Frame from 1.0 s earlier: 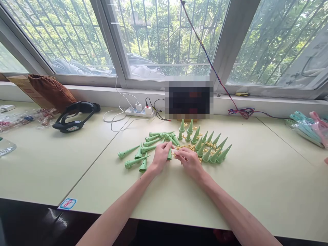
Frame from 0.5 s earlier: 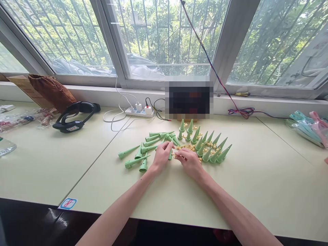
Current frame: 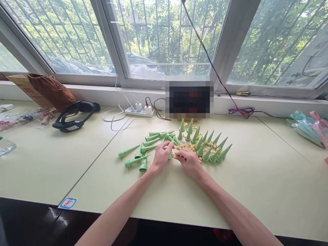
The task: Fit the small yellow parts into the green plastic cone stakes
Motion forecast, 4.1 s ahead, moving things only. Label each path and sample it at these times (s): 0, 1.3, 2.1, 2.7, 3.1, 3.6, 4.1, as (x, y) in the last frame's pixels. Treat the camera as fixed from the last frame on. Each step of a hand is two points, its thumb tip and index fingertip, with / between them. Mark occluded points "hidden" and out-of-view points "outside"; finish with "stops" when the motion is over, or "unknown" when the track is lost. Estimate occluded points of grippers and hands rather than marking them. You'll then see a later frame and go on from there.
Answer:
green plastic cone stake: (170, 154) (173, 146) (176, 149) (178, 148) stops
right hand: (176, 156)/(175, 159) (175, 154)/(176, 160) (175, 155)/(174, 159) (177, 153)/(180, 161) (177, 151)/(184, 159) (178, 149)/(183, 157) (178, 148)/(185, 159)

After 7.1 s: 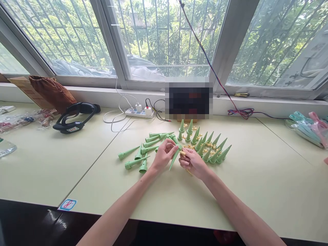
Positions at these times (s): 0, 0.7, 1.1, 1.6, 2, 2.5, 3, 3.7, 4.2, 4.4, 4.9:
green plastic cone stake: (175, 156) (177, 154) (174, 150) (176, 150) (178, 150) (180, 150) (180, 149) (173, 152) (172, 157) (172, 157) (175, 156)
left hand: (179, 147)/(175, 147) (179, 148)/(176, 145) (172, 140)/(169, 151) (177, 145)/(173, 153) (178, 148)/(177, 154) (179, 150)/(180, 153) (178, 150)/(180, 149) (175, 142)/(172, 155) (180, 150)/(175, 158) (180, 149)/(177, 158) (181, 151)/(178, 156)

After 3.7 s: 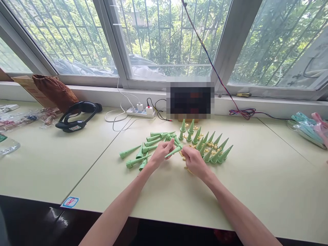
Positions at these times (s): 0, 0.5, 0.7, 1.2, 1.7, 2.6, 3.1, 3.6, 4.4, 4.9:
green plastic cone stake: (174, 152) (173, 156) (174, 156) (176, 155) (178, 154) (181, 145) (179, 150) (180, 150) (181, 148) (180, 145)
left hand: (176, 142)/(174, 154) (181, 149)/(177, 158) (181, 149)/(178, 157) (182, 150)/(179, 156) (182, 153)/(177, 155) (183, 153)/(181, 148) (180, 146)/(177, 152) (181, 148)/(179, 152) (181, 149)/(181, 149) (183, 149)/(182, 149)

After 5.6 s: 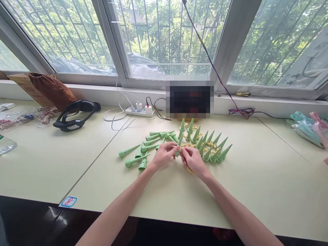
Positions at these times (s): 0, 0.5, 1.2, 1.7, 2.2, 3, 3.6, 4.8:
green plastic cone stake: (179, 146) (178, 146) (178, 146) (177, 147) (172, 152) (170, 155) stops
left hand: (181, 148)/(180, 150) (180, 147)/(180, 149) (180, 147)/(179, 150) (180, 147)/(178, 150) (173, 152)/(175, 146) (172, 145)/(173, 147) (174, 146)/(175, 148) (177, 146)/(175, 153)
right hand: (180, 148)/(183, 158) (181, 150)/(184, 159) (181, 150)/(184, 159) (180, 150)/(182, 159) (186, 147)/(182, 146) (180, 148)/(178, 150) (180, 150)/(179, 153) (181, 149)/(178, 149)

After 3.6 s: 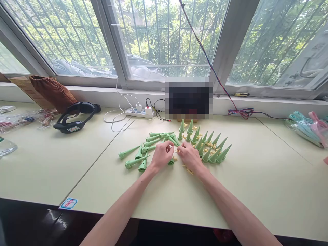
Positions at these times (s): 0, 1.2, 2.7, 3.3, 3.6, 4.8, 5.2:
small yellow valve part: (175, 160) (175, 160) (177, 157) (176, 155) (176, 153) hidden hidden

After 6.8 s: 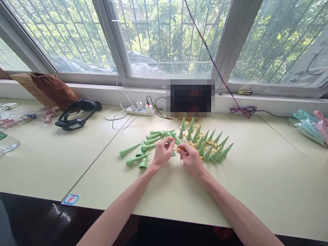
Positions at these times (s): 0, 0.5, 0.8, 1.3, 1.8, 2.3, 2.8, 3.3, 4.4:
left hand: (175, 142)/(176, 143) (175, 143)/(177, 144) (176, 144)/(178, 145) (175, 143)/(178, 143) (176, 144)/(178, 144) (175, 143)/(178, 143) (176, 144)/(178, 144) (176, 144)/(178, 144) (178, 142)/(176, 134)
right hand: (179, 149)/(176, 149) (179, 148)/(181, 156) (179, 148)/(182, 158) (178, 151)/(177, 152) (179, 149)/(182, 158) (178, 152)/(177, 152) (178, 149)/(179, 154) (179, 150)/(181, 157) (180, 147)/(183, 158)

